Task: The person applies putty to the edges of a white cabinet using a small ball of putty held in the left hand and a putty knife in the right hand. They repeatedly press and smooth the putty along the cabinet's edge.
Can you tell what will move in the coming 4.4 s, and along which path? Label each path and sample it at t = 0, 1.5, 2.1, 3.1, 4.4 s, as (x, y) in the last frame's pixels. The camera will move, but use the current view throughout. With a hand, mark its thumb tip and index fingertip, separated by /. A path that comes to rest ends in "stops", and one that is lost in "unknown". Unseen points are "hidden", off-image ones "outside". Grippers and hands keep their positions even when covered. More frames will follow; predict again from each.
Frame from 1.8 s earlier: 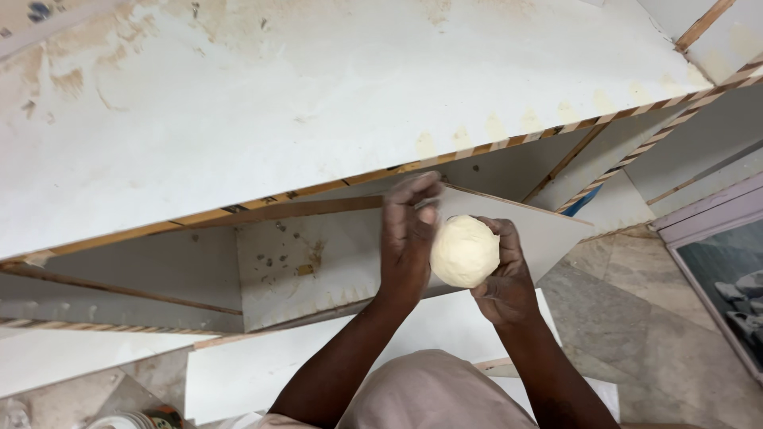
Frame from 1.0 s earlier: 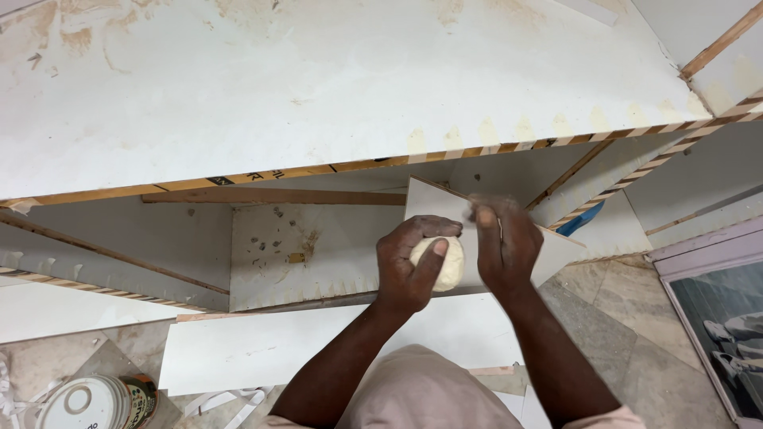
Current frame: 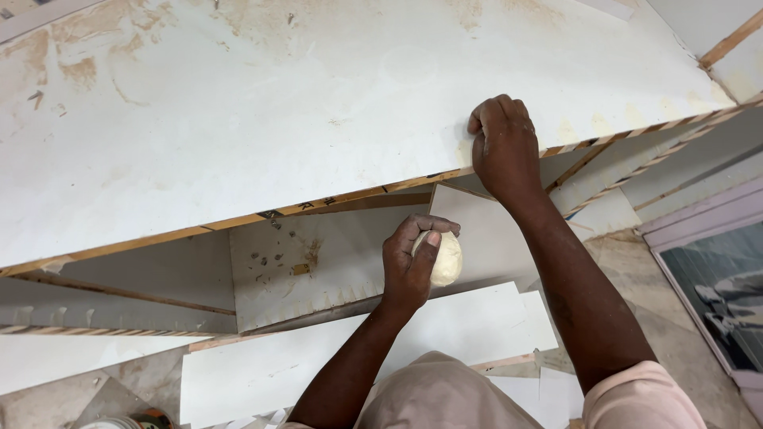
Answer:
cream ball of masking tape: (440, 257) (498, 272) (446, 259) (451, 227) (487, 228)
strip of masking tape: (465, 153) (467, 165) (475, 187) (487, 242) (501, 238)
left hand: (436, 232)/(447, 230) (487, 242)/(494, 239) (422, 234)/(423, 214) (455, 264)/(429, 202) (484, 233)/(471, 211)
right hand: (485, 134)/(477, 131) (457, 158)/(460, 151) (481, 206)/(474, 195) (531, 245)/(509, 237) (512, 230)/(498, 225)

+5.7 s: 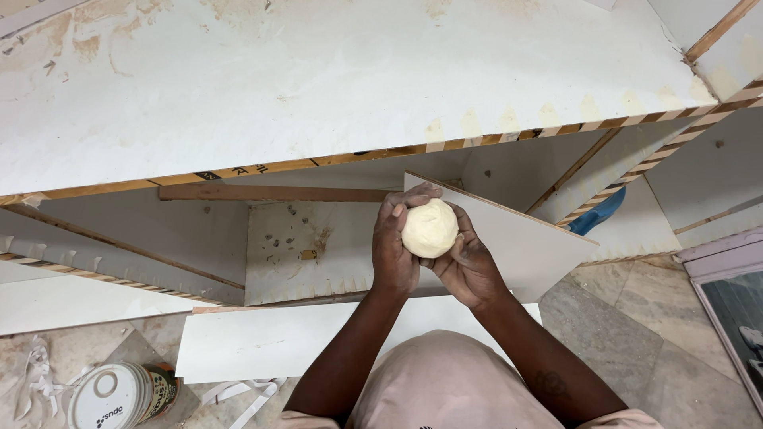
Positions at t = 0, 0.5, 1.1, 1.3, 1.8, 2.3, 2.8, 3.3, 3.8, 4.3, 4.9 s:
cream ball of masking tape: (429, 228) (436, 225) (443, 222) (445, 221) (444, 224) (441, 243) (439, 249) (439, 246) (440, 248) (447, 250) (417, 217)
strip of masking tape: (435, 133) (435, 133) (435, 133) (435, 133) (435, 133) (435, 133) (435, 133) (435, 133) (437, 139) (432, 143) (438, 150)
left hand: (397, 207)/(421, 202) (382, 200)/(407, 186) (440, 241)/(430, 197) (441, 235)/(435, 208) (423, 230)/(440, 193) (415, 222)/(448, 216) (417, 228)/(448, 220) (419, 222)/(447, 219) (413, 222)/(445, 220) (425, 229)/(446, 225) (434, 233)/(411, 187)
right hand: (462, 238)/(443, 204) (455, 242)/(455, 204) (478, 221)/(466, 199) (483, 221)/(466, 198) (475, 229)/(466, 204) (470, 212)/(466, 217) (460, 122)/(449, 115) (466, 118)/(453, 115) (449, 126)/(453, 122) (437, 133)/(452, 119) (449, 159)/(452, 158)

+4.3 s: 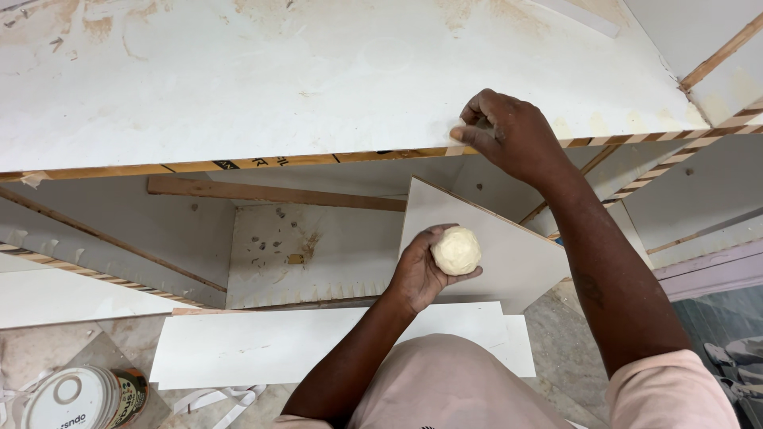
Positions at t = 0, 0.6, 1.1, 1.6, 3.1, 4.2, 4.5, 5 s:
cream ball of masking tape: (455, 250) (431, 215) (413, 207) (416, 204) (423, 199) (432, 196) (432, 193) (448, 202)
strip of masking tape: (455, 143) (463, 148) (450, 163) (450, 165) (448, 214) (458, 211) (464, 209) (474, 208)
left hand: (437, 228)/(455, 226) (449, 231)/(426, 186) (429, 223)/(404, 179) (435, 224)/(410, 176) (426, 208)/(416, 176) (419, 202)/(422, 181) (420, 198)/(421, 178) (421, 194)/(434, 178)
right hand: (457, 134)/(473, 122) (468, 160)/(472, 158) (456, 177)/(458, 182) (453, 183)/(456, 186) (463, 226)/(464, 227) (476, 215)/(481, 217) (485, 215)/(491, 218) (478, 211)/(475, 215)

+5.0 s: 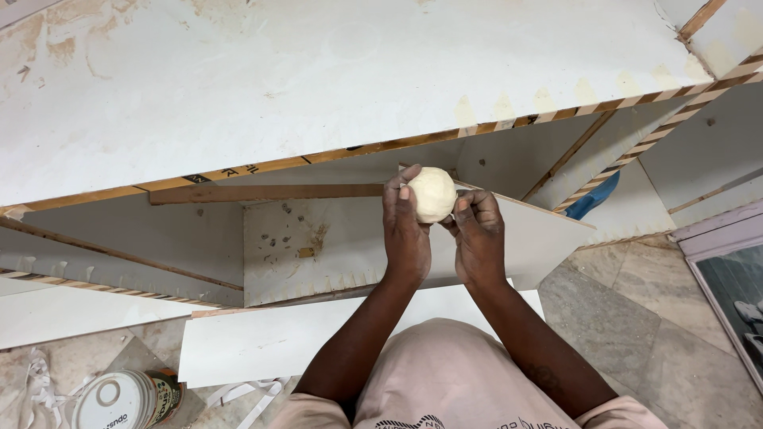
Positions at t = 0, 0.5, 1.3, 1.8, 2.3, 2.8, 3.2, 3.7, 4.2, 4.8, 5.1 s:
cream ball of masking tape: (430, 194) (426, 205) (433, 220) (423, 228) (429, 243) (431, 239) (432, 239) (440, 231) (447, 234) (437, 233) (424, 221)
strip of masking tape: (466, 117) (466, 117) (466, 117) (466, 117) (466, 117) (466, 117) (466, 117) (470, 117) (467, 124) (470, 144) (468, 157)
left hand: (399, 189)/(414, 170) (390, 191)/(406, 174) (413, 194)/(427, 169) (404, 197)/(428, 200) (394, 197)/(429, 216) (402, 198)/(430, 216) (406, 199)/(433, 219) (432, 220)/(437, 206) (452, 243)/(443, 204) (428, 221)/(430, 208) (434, 228)/(414, 194)
right hand: (463, 200)/(461, 204) (451, 220)/(444, 182) (432, 250)/(453, 207) (422, 259)/(431, 226) (491, 93)/(480, 94) (494, 95)/(480, 95) (493, 90)/(479, 86) (486, 90)/(496, 88) (465, 113)/(466, 96) (489, 144)/(491, 152) (475, 181)/(475, 178)

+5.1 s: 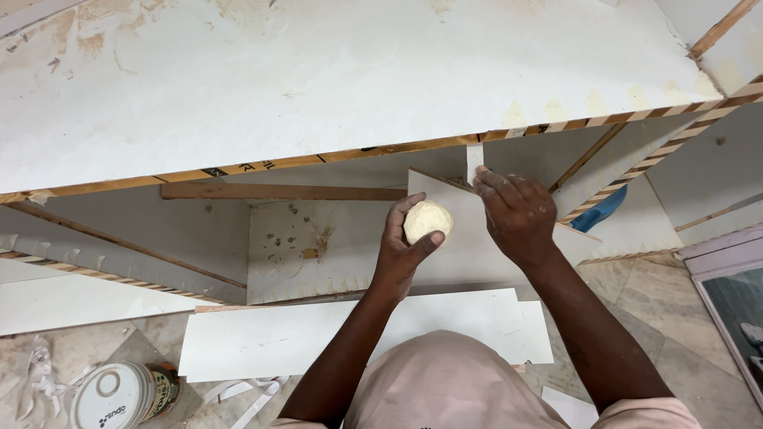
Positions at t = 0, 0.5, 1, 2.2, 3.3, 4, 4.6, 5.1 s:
cream ball of masking tape: (428, 225) (415, 217) (440, 213) (441, 216) (449, 228) (445, 233) (432, 246) (443, 244)
strip of masking tape: (475, 162) (461, 220) (443, 220) (459, 225) hidden hidden hidden hidden
left hand: (439, 232)/(419, 198) (441, 244)/(406, 188) (460, 254)/(429, 185) (418, 208)/(435, 189) (409, 202)/(430, 191) (429, 195)/(446, 193) (413, 203)/(438, 221) (422, 217)/(440, 220)
right hand: (481, 186)/(481, 184) (482, 223)/(478, 222) (491, 229)/(484, 228) (484, 224)/(480, 224) (471, 240)/(473, 209) (438, 266)/(459, 234) (527, 144)/(510, 145) (532, 103)/(525, 101)

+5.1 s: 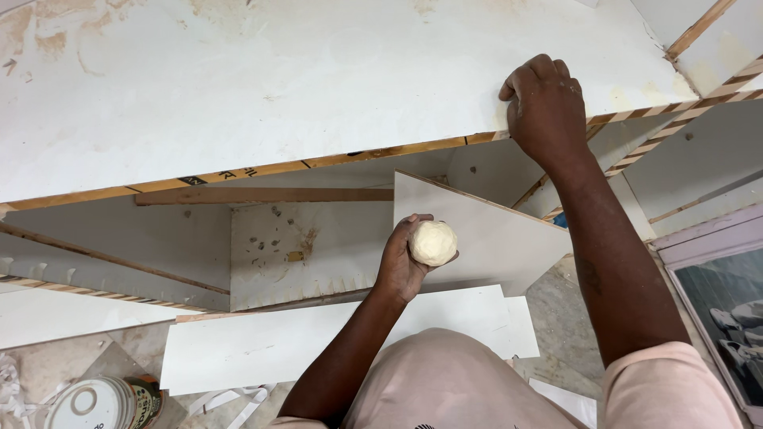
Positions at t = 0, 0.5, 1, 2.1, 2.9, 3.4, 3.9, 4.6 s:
cream ball of masking tape: (433, 243) (438, 245) (445, 245) (447, 246) (438, 221) (428, 209) (446, 217) (445, 223)
strip of masking tape: (502, 120) (502, 120) (507, 122) (509, 128) (493, 154) (492, 196) (459, 219) (455, 229)
left hand: (412, 217)/(429, 220) (420, 222)/(433, 220) (429, 224)/(438, 220) (438, 236)/(442, 220) (423, 221)/(425, 190) (444, 229)/(418, 183) (461, 253)/(438, 189) (430, 215)/(439, 195)
right hand: (518, 102)/(512, 100) (521, 99)/(513, 101) (514, 105)/(517, 100) (518, 118)/(520, 113) (497, 178)/(497, 174) (530, 215)/(521, 212) (501, 236)/(485, 233) (488, 238)/(479, 235)

